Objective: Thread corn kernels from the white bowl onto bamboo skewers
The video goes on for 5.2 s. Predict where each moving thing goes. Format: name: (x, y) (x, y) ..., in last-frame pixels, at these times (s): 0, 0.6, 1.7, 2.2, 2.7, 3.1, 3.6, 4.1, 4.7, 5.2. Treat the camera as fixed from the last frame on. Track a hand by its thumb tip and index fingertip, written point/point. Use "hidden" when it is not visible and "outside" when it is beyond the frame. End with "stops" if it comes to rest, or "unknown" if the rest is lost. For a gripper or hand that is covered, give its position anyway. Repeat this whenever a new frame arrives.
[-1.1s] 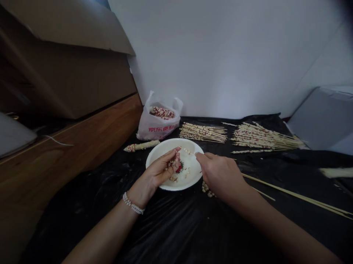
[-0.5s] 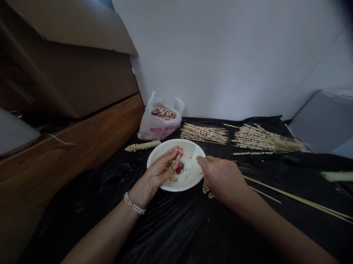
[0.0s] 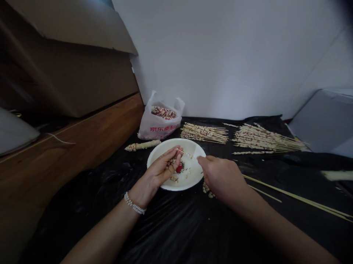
left hand: (176, 152)/(177, 146) (178, 151)/(179, 148) (178, 168)/(184, 149) (180, 155)/(185, 149) (180, 155)/(182, 149) (177, 151)/(179, 148) stops

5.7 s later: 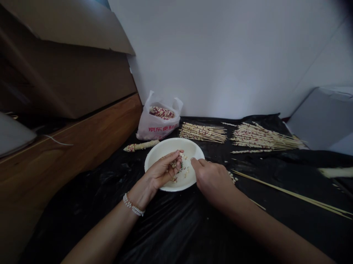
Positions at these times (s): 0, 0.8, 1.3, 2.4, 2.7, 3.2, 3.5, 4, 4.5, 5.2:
left hand: (180, 155)/(180, 153) (174, 151)/(180, 149) (176, 156)/(179, 149) (176, 153)/(178, 148) (176, 152)/(176, 148) stops

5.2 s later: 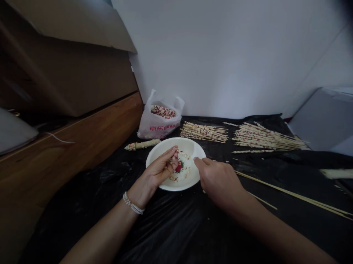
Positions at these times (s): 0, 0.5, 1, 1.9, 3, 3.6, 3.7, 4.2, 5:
bamboo skewer: (227, 178) (222, 178) (222, 177) (193, 175) (178, 174) (187, 164) (188, 163) (192, 158) (199, 160)
handful of corn kernels: (170, 164) (173, 164) (173, 162) (167, 157) (162, 149) (182, 156) (186, 158) (191, 164) (168, 159)
left hand: (177, 151)/(177, 148) (176, 151)/(179, 148) (176, 150)/(179, 145) (166, 146)/(169, 143) (155, 132)/(156, 140) (177, 140)/(181, 146) (178, 142)/(183, 148) (186, 147)/(195, 153) (170, 145)/(171, 145)
right hand: (204, 171)/(199, 170) (200, 168)/(195, 167) (201, 169)/(196, 167) (199, 177)/(203, 185) (185, 183)/(186, 189) (192, 171)/(191, 174) (194, 170)/(192, 172) (197, 162)/(197, 166) (203, 159)/(205, 164)

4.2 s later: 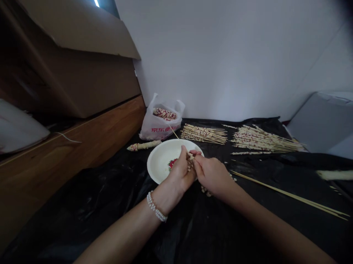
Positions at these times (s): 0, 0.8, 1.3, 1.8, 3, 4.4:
bamboo skewer: (191, 158) (198, 159) (194, 157) (211, 166) (222, 161) (230, 166)
handful of corn kernels: (190, 163) (169, 158) (178, 166) hidden (176, 160) (178, 159)
left hand: (185, 147)/(194, 152) (170, 145)/(172, 145) (189, 153)/(190, 153) (191, 154)/(189, 157) (175, 167)/(181, 147) (180, 156)/(183, 148)
right hand: (196, 161)/(196, 166) (202, 159)/(203, 164) (197, 159)/(198, 165) (195, 161)/(197, 168) (210, 157)/(204, 158) (203, 162)/(198, 160)

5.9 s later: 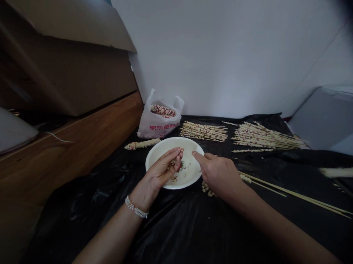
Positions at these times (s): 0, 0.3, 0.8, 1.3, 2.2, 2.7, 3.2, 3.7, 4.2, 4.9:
bamboo skewer: (235, 173) (234, 175) (233, 176) (233, 173) (233, 173) (232, 173) (235, 174) (240, 184) (235, 180) (240, 174)
left hand: (180, 153)/(180, 148) (180, 153)/(180, 148) (182, 154)/(183, 150) (174, 149)/(183, 144) (173, 150)/(183, 145) (171, 146)/(184, 145) (172, 146)/(185, 145) (173, 146)/(187, 147) (173, 147)/(185, 148) (178, 153)/(180, 148)
right hand: (202, 165)/(193, 154) (203, 166)/(193, 154) (201, 165)/(198, 165) (204, 163)/(199, 162) (202, 166)/(198, 165) (199, 170)/(196, 168) (199, 172)/(195, 169) (199, 175)/(195, 172) (199, 172)/(194, 169) (202, 164)/(197, 160)

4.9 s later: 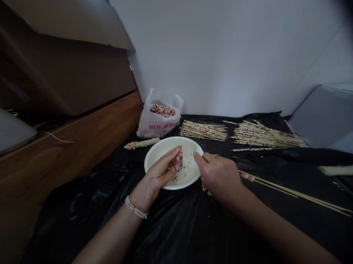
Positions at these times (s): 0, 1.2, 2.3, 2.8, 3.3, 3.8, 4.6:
bamboo skewer: (240, 173) (234, 169) (233, 170) (236, 170) (232, 174) (232, 177) (231, 172)
left hand: (178, 152)/(179, 147) (164, 144)/(181, 142) (172, 145)/(189, 147) (173, 146)/(187, 146) (179, 149)/(182, 149) (179, 149)/(180, 146) (175, 148)/(179, 144)
right hand: (202, 163)/(196, 159) (198, 170)/(194, 169) (195, 173)/(192, 174) (197, 170)/(192, 169) (201, 161)/(196, 154) (200, 164)/(194, 157) (203, 160)/(200, 160)

